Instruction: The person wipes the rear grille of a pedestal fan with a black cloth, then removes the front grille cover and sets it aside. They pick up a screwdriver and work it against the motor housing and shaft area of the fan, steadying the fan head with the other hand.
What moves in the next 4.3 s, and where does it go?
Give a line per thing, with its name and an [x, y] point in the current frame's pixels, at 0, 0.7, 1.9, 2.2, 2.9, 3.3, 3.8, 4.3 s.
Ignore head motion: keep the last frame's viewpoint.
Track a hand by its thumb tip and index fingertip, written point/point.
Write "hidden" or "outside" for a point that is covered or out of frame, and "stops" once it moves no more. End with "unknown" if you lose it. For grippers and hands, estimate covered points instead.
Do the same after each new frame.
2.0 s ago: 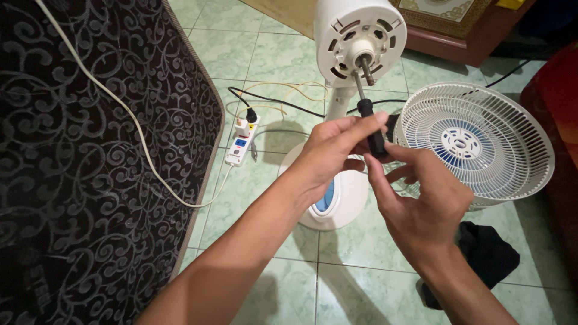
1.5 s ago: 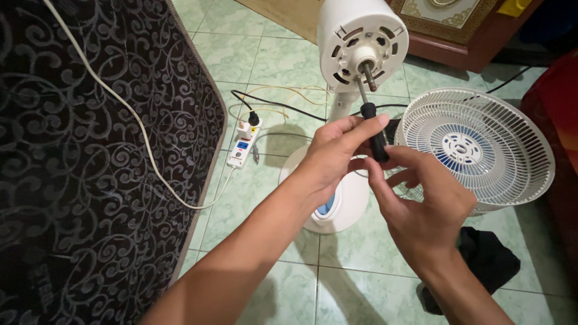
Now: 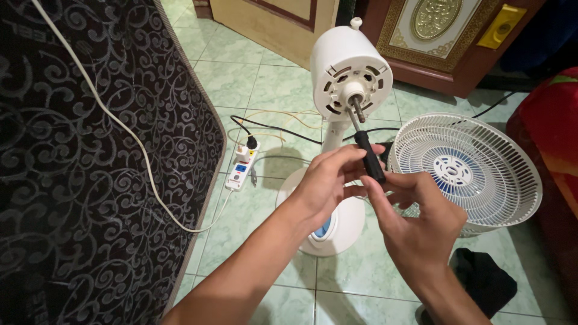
left hand: [357, 149]/[378, 153] [362, 150]/[380, 153] [352, 143]/[373, 150] [361, 140]/[368, 154] [366, 142]/[371, 161] [366, 147]/[372, 161] [362, 149]/[374, 158] [358, 147]/[375, 156]

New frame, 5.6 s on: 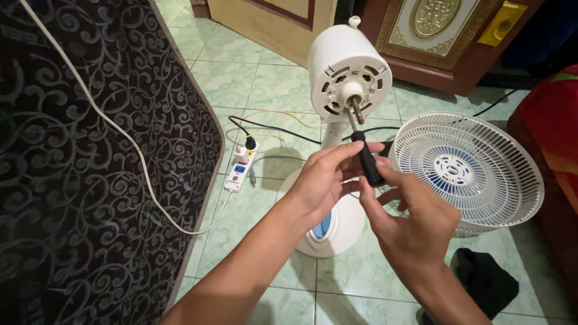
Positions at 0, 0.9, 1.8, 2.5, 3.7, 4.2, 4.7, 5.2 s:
black-handled screwdriver: [361, 144] [361, 144] [378, 163] [439, 243] [448, 261] [434, 259] [426, 260] [423, 262]
left hand: [355, 144]/[378, 151] [360, 144]/[371, 156] [376, 163]/[389, 178] [391, 245]/[392, 240] [392, 253]/[394, 239] [403, 246]/[404, 244] [387, 247]/[388, 242] [384, 250]/[390, 243]
right hand: [365, 183]/[382, 165] [361, 184]/[381, 170] [378, 197]/[400, 179] [439, 249]/[447, 241] [450, 265]/[453, 262] [438, 269]/[442, 261] [429, 267]/[430, 261] [427, 269]/[427, 264]

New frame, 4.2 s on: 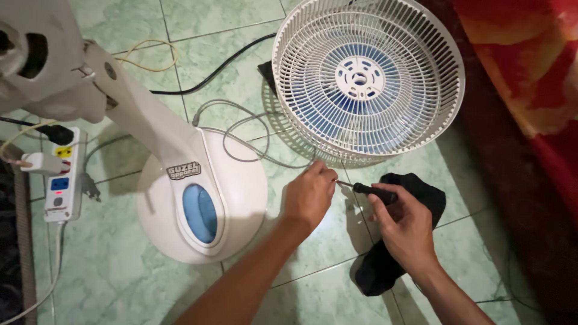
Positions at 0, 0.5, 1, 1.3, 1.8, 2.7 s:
black-handled screwdriver: [366, 190] [358, 194] [356, 197] [355, 197] [356, 193] [344, 179]
small metal screw: [317, 193] [319, 198] [321, 204] [318, 201] [314, 202] [193, 274]
left hand: [334, 183]/[334, 181] [318, 191]/[318, 184] [315, 196]/[319, 186] [319, 196]/[320, 192] [318, 195]/[314, 189] [277, 159]/[275, 148]
right hand: [371, 200]/[374, 188] [362, 202]/[362, 193] [361, 204]/[360, 196] [360, 204]/[360, 195] [363, 200]/[361, 192] [361, 198]/[357, 172]

